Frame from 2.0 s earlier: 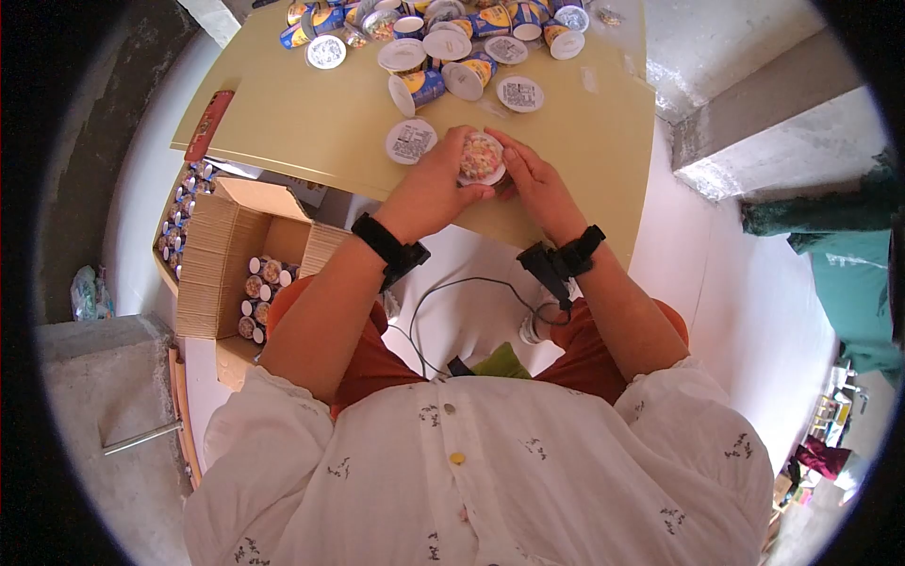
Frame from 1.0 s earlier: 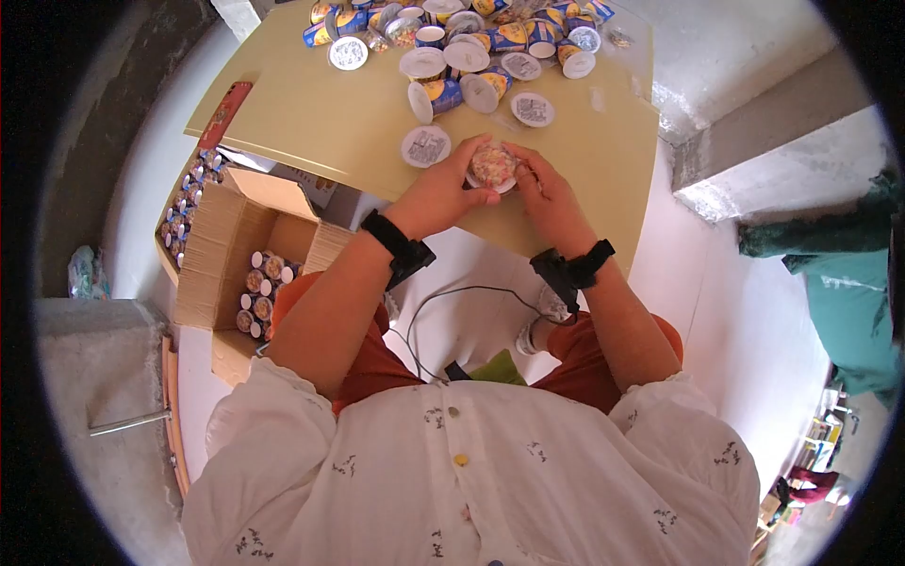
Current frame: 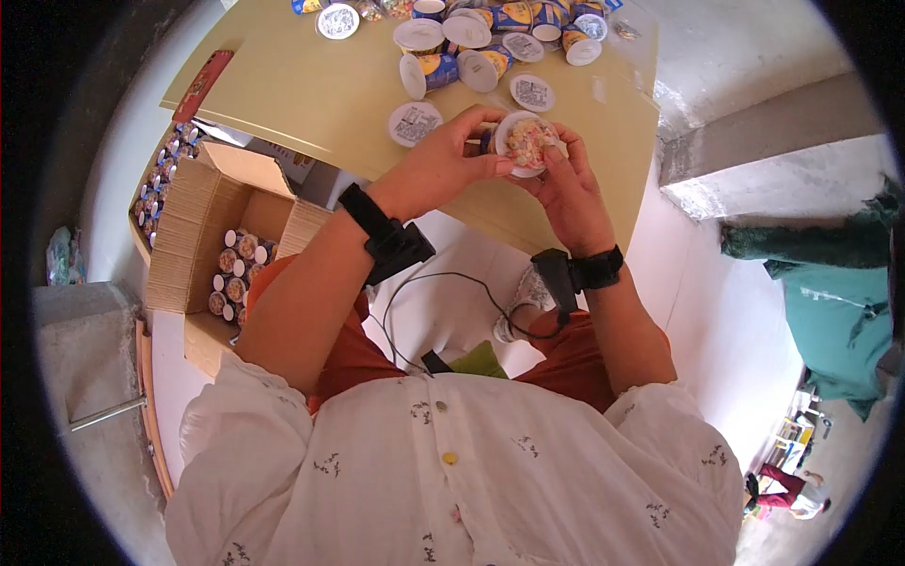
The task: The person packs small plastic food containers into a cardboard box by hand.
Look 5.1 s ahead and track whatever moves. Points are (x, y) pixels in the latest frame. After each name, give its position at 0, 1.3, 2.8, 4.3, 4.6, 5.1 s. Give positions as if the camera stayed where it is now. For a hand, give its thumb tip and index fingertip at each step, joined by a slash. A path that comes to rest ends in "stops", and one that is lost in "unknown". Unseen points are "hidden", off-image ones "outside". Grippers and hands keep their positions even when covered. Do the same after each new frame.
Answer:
blue yogurt cup with clear cereal top: (523, 143) (521, 158) (531, 162) (525, 175) (531, 162) (529, 168)
left hand: (515, 164)/(513, 125) (527, 187)/(517, 122) (537, 189)/(523, 137) (523, 213)/(509, 159) (535, 203)/(521, 151) (535, 204)/(524, 144)
right hand: (552, 145)/(542, 126) (561, 148)/(537, 126) (564, 143)/(542, 132) (546, 158)/(547, 151) (561, 153)/(562, 138) (544, 159)/(549, 144)

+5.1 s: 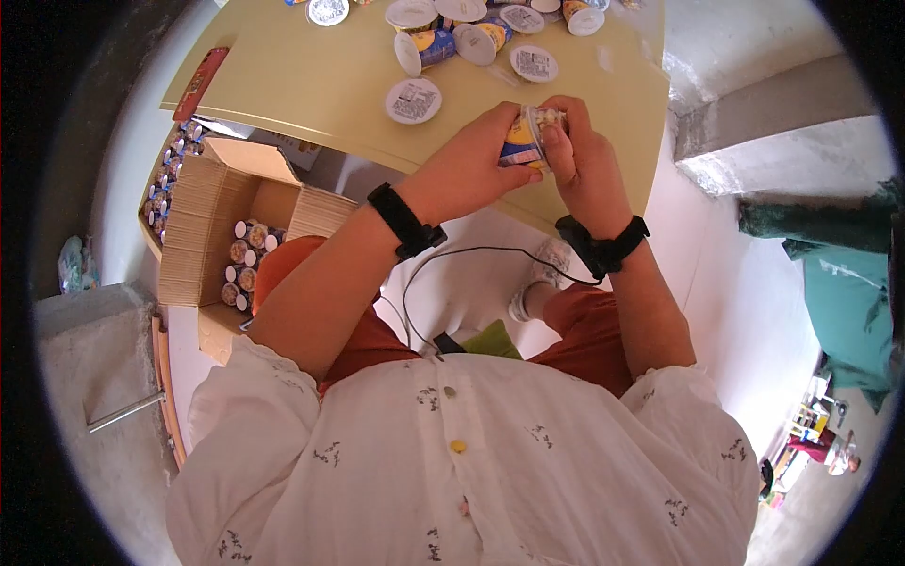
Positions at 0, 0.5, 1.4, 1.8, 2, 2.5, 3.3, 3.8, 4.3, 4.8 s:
blue yogurt cup with clear cereal top: (530, 137) (550, 110) (225, 184) (233, 201) (232, 208) (237, 218) (261, 207) (259, 207) hidden hidden
left hand: (539, 175)/(525, 114) (549, 164)/(523, 85) (204, 197)/(227, 185) (218, 210)/(238, 206) (218, 217)/(235, 210) (233, 223)/(240, 217) (262, 209)/(265, 206) (249, 214)/(254, 208) (230, 195)/(237, 189) (247, 106)/(269, 96)
right hand: (545, 127)/(551, 112) (609, 114)/(567, 88) (219, 169)/(237, 167) (224, 202)/(240, 184) (228, 212)/(239, 194) (238, 218)/(241, 198) (251, 196)/(253, 186) (249, 196)/(252, 185) (225, 175)/(225, 164) (335, 85)/(330, 69)

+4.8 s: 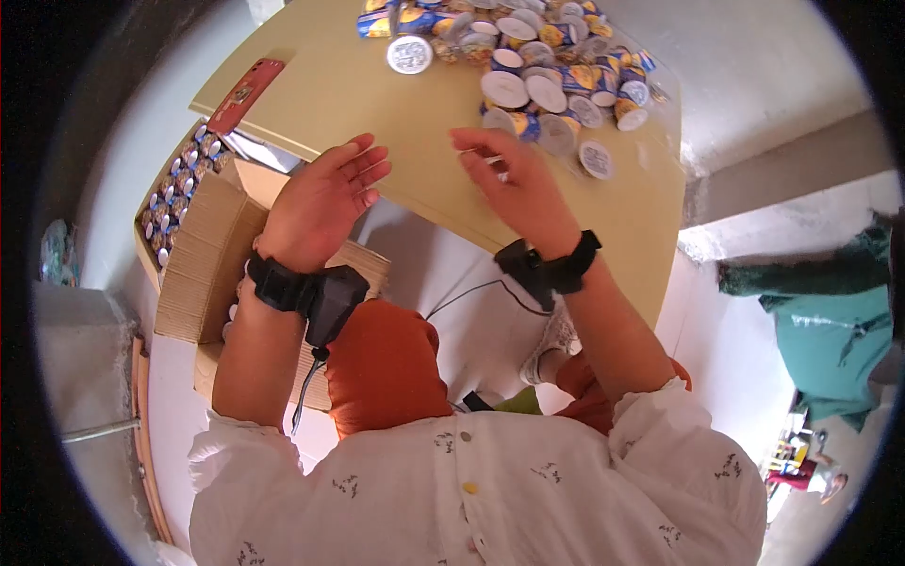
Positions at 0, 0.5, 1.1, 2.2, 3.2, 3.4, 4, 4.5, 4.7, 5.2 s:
clear cereal tub with printed white seal: (501, 183) (504, 183) (564, 212) (548, 215) (574, 166) (574, 169) (583, 182) (619, 217) stops
blue yogurt cup with white lid: (560, 133) (560, 133) (560, 133) (588, 176) (595, 220) (593, 220) (595, 220) (598, 224) (603, 230) (603, 230)
left hand: (349, 147)/(371, 142) (498, 184)/(482, 183) (550, 191)/(538, 198) (531, 190)/(516, 195) (562, 153)/(542, 143) (565, 162)/(549, 147) (583, 177)/(563, 162) (613, 234)/(618, 187) (609, 246)/(629, 203) (608, 243)/(627, 199)
right hand: (468, 160)/(460, 140) (598, 161)/(598, 150) (592, 182)/(591, 180) (614, 171)/(612, 175) (614, 216)/(615, 206) (609, 219)/(608, 212) (622, 211)/(623, 198) (628, 209)/(618, 202) (624, 213)/(614, 206) (622, 214)/(609, 201)

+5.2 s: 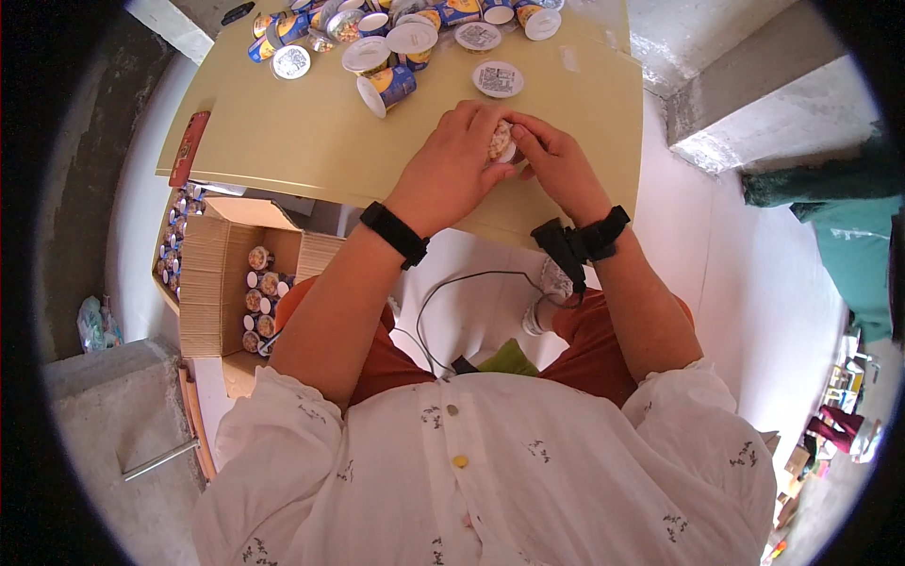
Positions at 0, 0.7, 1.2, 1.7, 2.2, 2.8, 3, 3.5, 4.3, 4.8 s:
clear cereal tub with printed white seal: (498, 140) (493, 141) (489, 135) (514, 118) (523, 125) (532, 125) (523, 128) (525, 144) (507, 154) (522, 137)
blue yogurt cup with white lid: (501, 154) (496, 154) (490, 148) (502, 121) (513, 123) (522, 119) (515, 118) (519, 112) (505, 117) (509, 107)
left hand: (503, 168)/(504, 109) (505, 171)/(500, 110) (505, 167)/(471, 128) (509, 152)/(493, 94) (504, 153)/(496, 91) (508, 143)/(492, 95) (521, 149)/(501, 115) (518, 167)/(504, 114) (513, 173)/(491, 104) (515, 160)/(488, 89)
right hand: (515, 129)/(503, 119) (517, 131)/(497, 119) (520, 129)/(502, 128) (553, 107)/(522, 99) (559, 104)/(518, 107) (568, 104)/(530, 104) (562, 107)/(527, 101) (557, 109)/(526, 99) (530, 124)/(519, 99) (559, 106)/(524, 96)

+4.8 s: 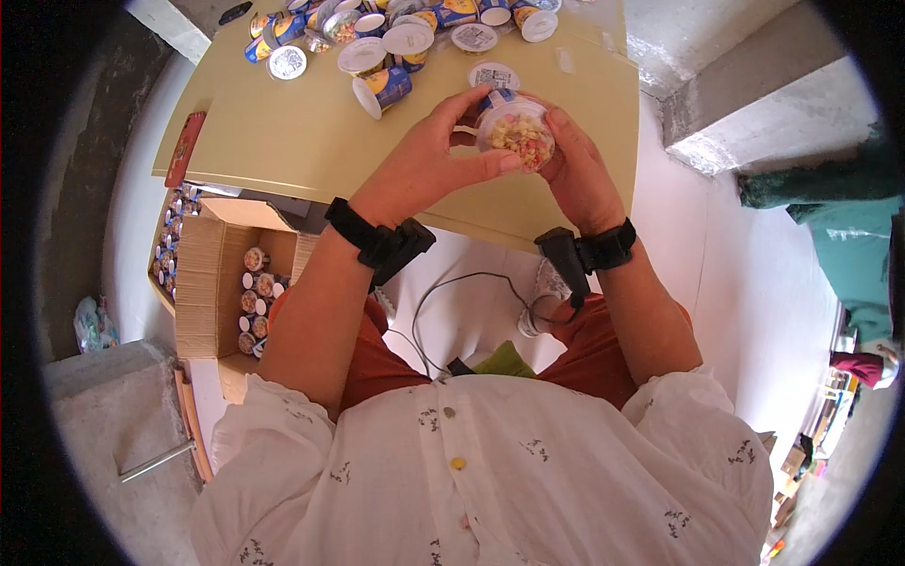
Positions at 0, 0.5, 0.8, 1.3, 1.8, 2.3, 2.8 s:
clear cereal tub with printed white seal: (518, 139) (514, 136) (518, 142) (514, 142) (489, 171) (499, 175) (506, 173)
blue yogurt cup with white lid: (505, 109) (503, 106) (506, 109) (499, 112) (506, 133) (513, 134) (519, 132)
left hand: (511, 162)/(483, 90) (511, 154)/(487, 97) (517, 170)/(493, 105) (510, 157)/(491, 99) (490, 134)/(489, 127) (494, 155)/(482, 145) (498, 157)/(489, 148)
right hand: (555, 108)/(520, 98) (557, 112)/(522, 99) (562, 110)/(524, 104) (555, 116)/(518, 108) (505, 146)/(513, 128) (503, 154)/(525, 118) (511, 153)/(531, 113)

